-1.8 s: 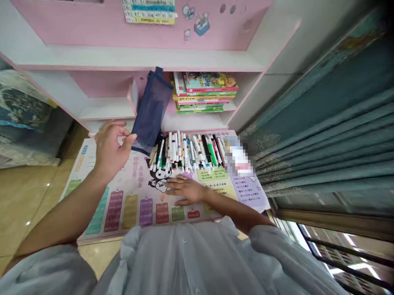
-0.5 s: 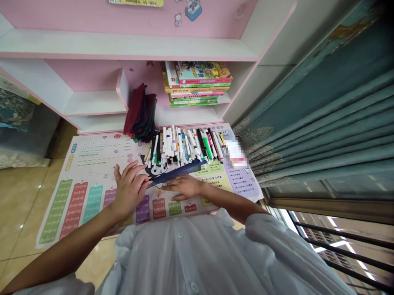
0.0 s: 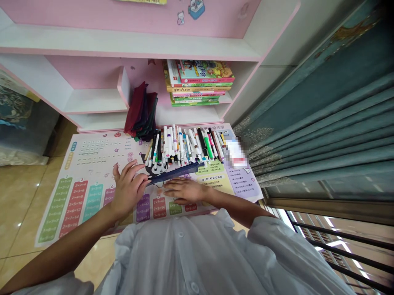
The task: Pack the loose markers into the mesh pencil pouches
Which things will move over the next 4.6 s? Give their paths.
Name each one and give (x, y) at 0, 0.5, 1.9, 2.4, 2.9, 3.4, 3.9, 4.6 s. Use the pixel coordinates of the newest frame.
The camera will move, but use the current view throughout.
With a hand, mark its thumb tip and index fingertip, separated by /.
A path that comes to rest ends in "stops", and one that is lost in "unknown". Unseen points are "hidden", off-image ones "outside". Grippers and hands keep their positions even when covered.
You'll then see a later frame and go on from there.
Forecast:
navy mesh pencil pouch: (173, 173) (169, 178) (170, 178) (165, 179) stops
left hand: (147, 179)/(145, 182) (148, 180)/(147, 183) (150, 182)/(146, 184) (162, 181)/(158, 176) (166, 176)/(164, 178) (167, 177)/(166, 180) (171, 178)/(170, 177) (169, 177)/(168, 177)
right hand: (174, 203)/(164, 194) (186, 190)/(181, 185) (193, 176)/(190, 169) (185, 179)/(183, 171) (180, 181)/(177, 171) (182, 179)/(181, 171) stops

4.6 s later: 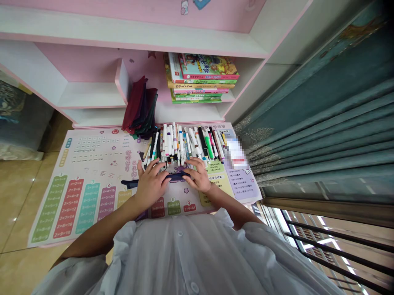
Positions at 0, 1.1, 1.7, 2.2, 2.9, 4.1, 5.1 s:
left hand: (168, 176)/(167, 177) (168, 176)/(168, 177) (168, 176)/(168, 177) (176, 175)/(175, 175) (182, 172)/(180, 176) (174, 173)/(172, 179) (167, 174)/(165, 180)

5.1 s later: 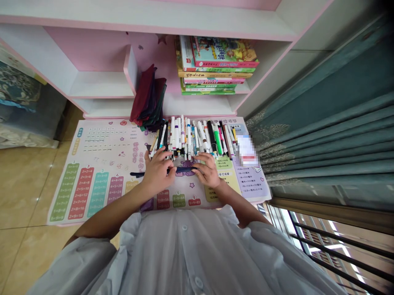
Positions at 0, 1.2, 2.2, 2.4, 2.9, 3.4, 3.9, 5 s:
left hand: (173, 167)/(171, 173) (163, 167)/(161, 173) (156, 167)/(154, 173) (154, 167)/(152, 173) (151, 167)/(149, 173) (147, 166)/(144, 173) (144, 166)/(141, 172) (137, 166)/(134, 172)

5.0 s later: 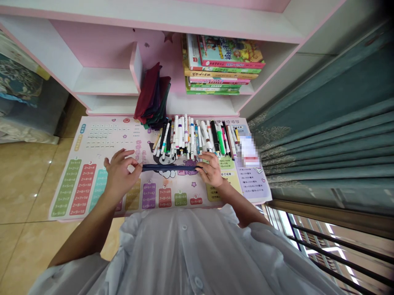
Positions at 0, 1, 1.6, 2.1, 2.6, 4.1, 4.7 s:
navy mesh pencil pouch: (167, 168) (167, 168) (166, 168) (166, 176) (151, 175) (156, 170) (154, 168)
left hand: (140, 164)/(137, 170) (133, 161)/(132, 168) (134, 162)/(131, 167) (160, 176)/(158, 179) (144, 166)/(142, 175) (149, 165)/(147, 172) (147, 162)/(146, 169)
right hand: (197, 169)/(195, 166) (195, 169)/(194, 167) (195, 169)/(194, 166) (188, 173)/(186, 169) (166, 164)/(169, 156) (187, 132)/(189, 136) (185, 135)/(190, 133)

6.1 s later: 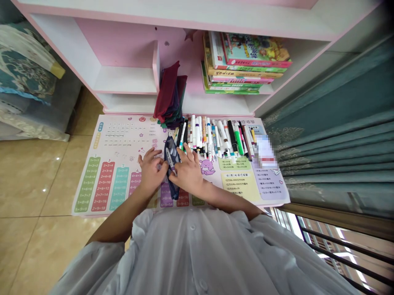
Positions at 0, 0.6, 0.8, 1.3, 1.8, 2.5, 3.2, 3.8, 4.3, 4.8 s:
slim white marker: hidden hidden hidden (200, 130) (201, 129) (170, 161) (167, 161) stops
thick white marker: (193, 129) (193, 129) (193, 129) (193, 129) (193, 129) (193, 129) (193, 129) (193, 129) (193, 132) (178, 155)
right hand: (173, 172)/(173, 171) (175, 160)/(178, 162) (197, 140)/(199, 145) (200, 139)/(204, 141) (202, 141)/(204, 144) (173, 172)/(175, 173) (173, 160)/(175, 162) (191, 142)/(196, 144) (194, 144)/(197, 146) (187, 171)/(192, 177)

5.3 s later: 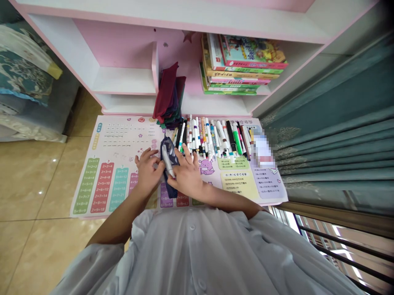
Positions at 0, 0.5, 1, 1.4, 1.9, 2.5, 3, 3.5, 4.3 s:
white marker with purple band: (196, 133) (196, 133) (196, 133) (194, 133) (184, 146) (164, 161) stops
white marker with yellow label: hidden hidden hidden hidden hidden (191, 130) (191, 130) (190, 130) (167, 158)
right hand: (170, 175)/(173, 175) (167, 175)/(169, 172) (192, 142)/(198, 147) (197, 144)/(200, 145) (190, 161)/(193, 166) (166, 173)/(168, 171) (184, 143)/(187, 145) (189, 140)/(192, 136) (172, 174)/(172, 173)

